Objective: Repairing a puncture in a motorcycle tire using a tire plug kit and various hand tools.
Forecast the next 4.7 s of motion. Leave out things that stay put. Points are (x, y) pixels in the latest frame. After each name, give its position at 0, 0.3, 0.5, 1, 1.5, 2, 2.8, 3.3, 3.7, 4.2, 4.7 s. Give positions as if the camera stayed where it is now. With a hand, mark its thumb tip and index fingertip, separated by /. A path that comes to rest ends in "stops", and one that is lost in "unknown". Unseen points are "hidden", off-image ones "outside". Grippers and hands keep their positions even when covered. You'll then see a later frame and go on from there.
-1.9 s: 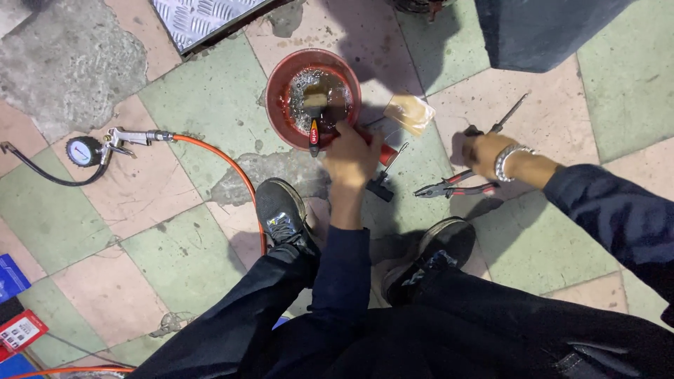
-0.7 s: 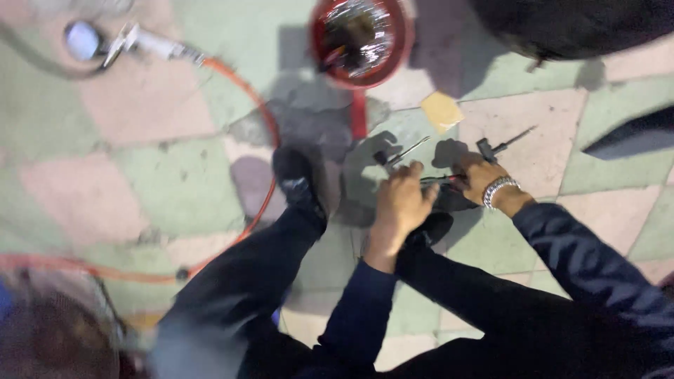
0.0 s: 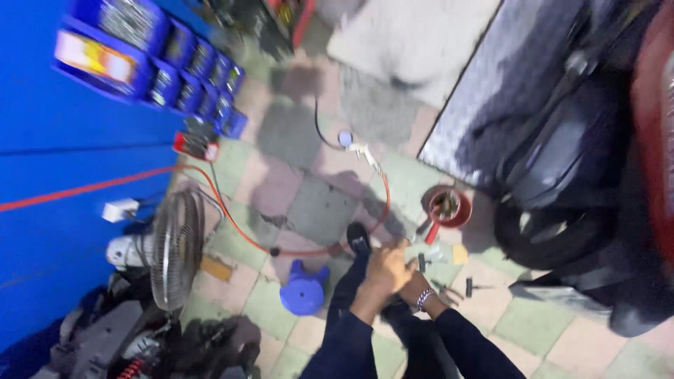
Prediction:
scissors with red and yellow handles: hidden hidden hidden hidden hidden hidden outside outside (367, 218) outside outside
left hand: (416, 261)/(405, 245) (368, 160)/(353, 142) (418, 68)/(402, 66) outside outside unknown
right hand: (393, 268)/(396, 264) (381, 195)/(385, 182) (414, 80)/(415, 48) outside outside outside outside outside/(407, 20) (367, 196)/(375, 215) (417, 360)/(408, 358) outside

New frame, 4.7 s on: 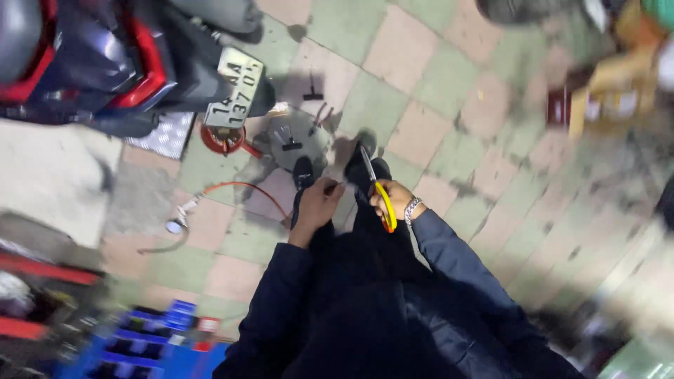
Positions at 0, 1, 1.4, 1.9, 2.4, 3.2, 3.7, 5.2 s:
scissors with red and yellow handles: (379, 193) (311, 73) (299, 71) (291, 70) (286, 64) (273, 73) (284, 62) (279, 69)
left hand: (345, 180)/(338, 184) (255, 95)/(260, 94) (257, 102)/(256, 97) (255, 103)/(260, 98) (253, 97)/(256, 93) (253, 111)/(258, 106) (254, 102)/(262, 98) (254, 98)/(257, 95)
right hand: (371, 200)/(369, 196) (316, 78)/(315, 75) (303, 79)/(298, 78) (296, 76)/(302, 73) (277, 58)/(290, 47) (275, 75)/(279, 74) (291, 65)/(305, 57) (281, 76)/(280, 75)

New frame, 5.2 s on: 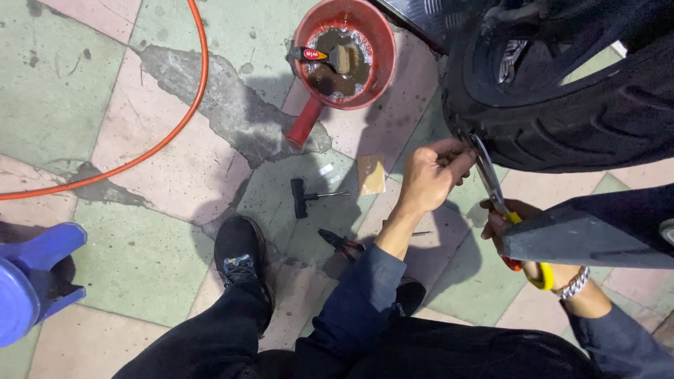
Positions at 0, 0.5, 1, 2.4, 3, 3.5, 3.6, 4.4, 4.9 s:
scissors with red and yellow handles: (505, 213) (502, 220) (501, 218) (485, 191) (485, 192) (486, 238) (487, 246) (503, 289) (496, 287)
motorcycle rear wheel with black tire: (553, 89) (553, 89) (553, 89) (553, 89) (553, 89) (553, 89) (553, 89) (576, 97) (557, 82)
left hand: (473, 155)/(473, 162) (472, 153)/(473, 160) (467, 153)/(470, 153) (459, 146)/(461, 148) (458, 145)/(459, 149) (430, 162)/(426, 164) (437, 182)/(439, 167) (471, 155)/(482, 90) (472, 151)/(488, 81)
right hand: (493, 216)/(482, 208) (501, 230)/(487, 217) (481, 215)/(486, 218) (465, 193)/(469, 192) (468, 196)/(472, 197) (473, 232)/(472, 228) (468, 246)/(474, 243) (480, 288)/(494, 289) (473, 287)/(484, 285)

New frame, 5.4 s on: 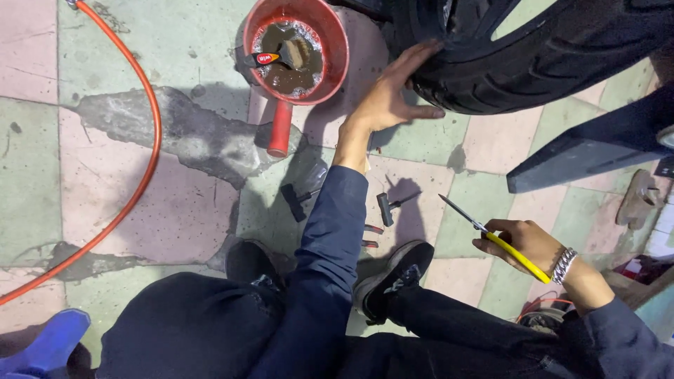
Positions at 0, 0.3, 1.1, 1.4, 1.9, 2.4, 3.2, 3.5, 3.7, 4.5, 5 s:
scissors with red and yellow handles: (493, 238) (497, 243) (495, 245) (493, 244) (470, 248) (414, 218) (388, 203) (389, 202) (398, 199) (393, 203) (402, 198)
pliers with red and black handles: (370, 236) (370, 236) (370, 236) (370, 236) (370, 236) (370, 236) (384, 268) (369, 246) (376, 222) (389, 201) (379, 193)
black T-handle reamer tool: (391, 206) (391, 206) (391, 206) (391, 206) (404, 211) (428, 231) stops
motorcycle rear wheel with black tire: (511, 53) (514, 58) (484, 99) stops
left hand: (443, 116)/(439, 47) (442, 106)/(431, 59) (403, 143)/(400, 145) (404, 161)/(406, 150) (405, 198)/(406, 195) (375, 183)/(377, 183) (374, 247)/(357, 233) (373, 235)/(365, 234) (373, 222)/(372, 215) (385, 191)/(384, 194) (391, 198)/(380, 199)
right hand: (476, 246)/(486, 241) (480, 251)/(488, 247) (479, 252)/(489, 247) (476, 251)/(487, 248) (455, 242)/(468, 240) (410, 228)/(417, 217) (386, 215)/(395, 197) (392, 215)/(395, 197) (397, 209)/(403, 192) (386, 213)/(396, 200) (395, 207)/(405, 192)

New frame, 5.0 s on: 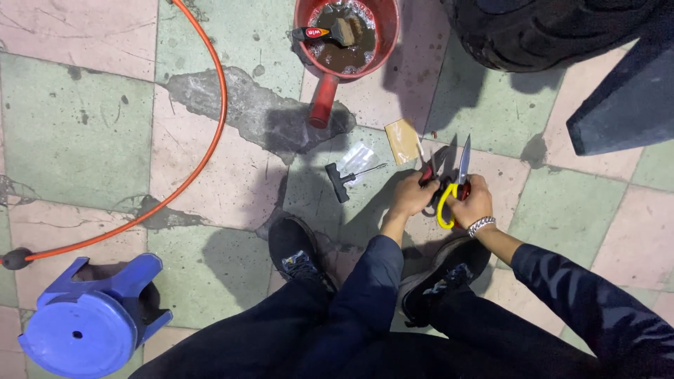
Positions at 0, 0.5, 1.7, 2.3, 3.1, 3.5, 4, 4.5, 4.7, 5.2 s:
small paintbrush: (324, 33) (324, 33) (324, 33) (324, 33) (320, 31) (337, 31) (418, 49) (485, 74) (475, 90) (366, 74)
scissors with red and yellow handles: (458, 187) (437, 188) stops
pliers with red and black handles: (427, 174) (400, 176) stops
motorcycle rear wheel with black tire: (532, 32) (532, 32) outside outside (541, 3) stops
left hand: (442, 183)/(431, 185) (423, 142)/(414, 133) (441, 116)/(437, 111) (452, 119)/(452, 116) (308, 31)/(284, 24) (344, 25)/(339, 14) (393, 80)/(392, 61) (466, 114)/(466, 93) (453, 110)/(457, 90) (364, 80)/(358, 67)
right hand: (449, 198)/(463, 182) (450, 161)/(479, 134) (484, 79)/(533, 47) (564, 72)/(592, 72) (484, 189)/(497, 154) (456, 274)/(455, 225) (438, 284)/(428, 242) (442, 282)/(431, 239) (443, 280)/(434, 238) (445, 279)/(437, 237)

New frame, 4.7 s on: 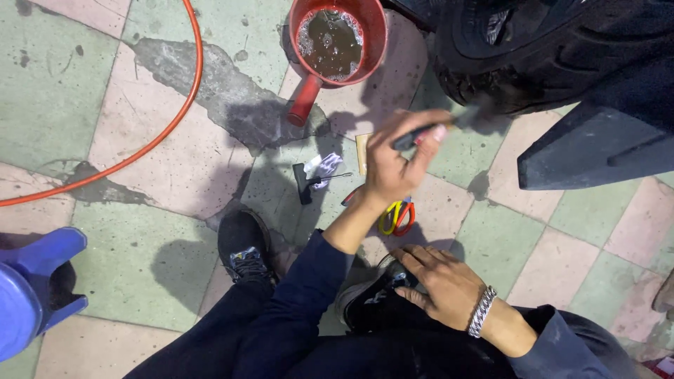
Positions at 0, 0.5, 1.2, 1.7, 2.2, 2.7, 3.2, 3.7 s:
small paintbrush: (453, 121) (356, 86) (313, 57) stops
scissors with red and yellow handles: (398, 215) (398, 215) (398, 215) (398, 215) (398, 215) (398, 215) (398, 215) (395, 195)
black T-handle reamer tool: (386, 189) (386, 189) (386, 189) (388, 193) (397, 179) (401, 187) (418, 200) (407, 198)
black T-handle plug insertion needle: (309, 182) (309, 182) (309, 182) (309, 182) (309, 182) (344, 158) (429, 199) (413, 197)
left hand: (435, 134)/(441, 117) (357, 90)/(352, 77) (327, 100)/(317, 100) (318, 99)/(304, 91) (296, 161)/(291, 168) (352, 165)/(346, 157) (391, 139)/(375, 124) (327, 101)/(312, 91)
right hand: (396, 292)/(393, 251) (398, 291)/(395, 250) (396, 282)/(399, 245) (391, 207)/(401, 196) (388, 182)/(394, 179) (392, 166)/(394, 175) (407, 184)/(409, 197) (387, 198)/(412, 202)

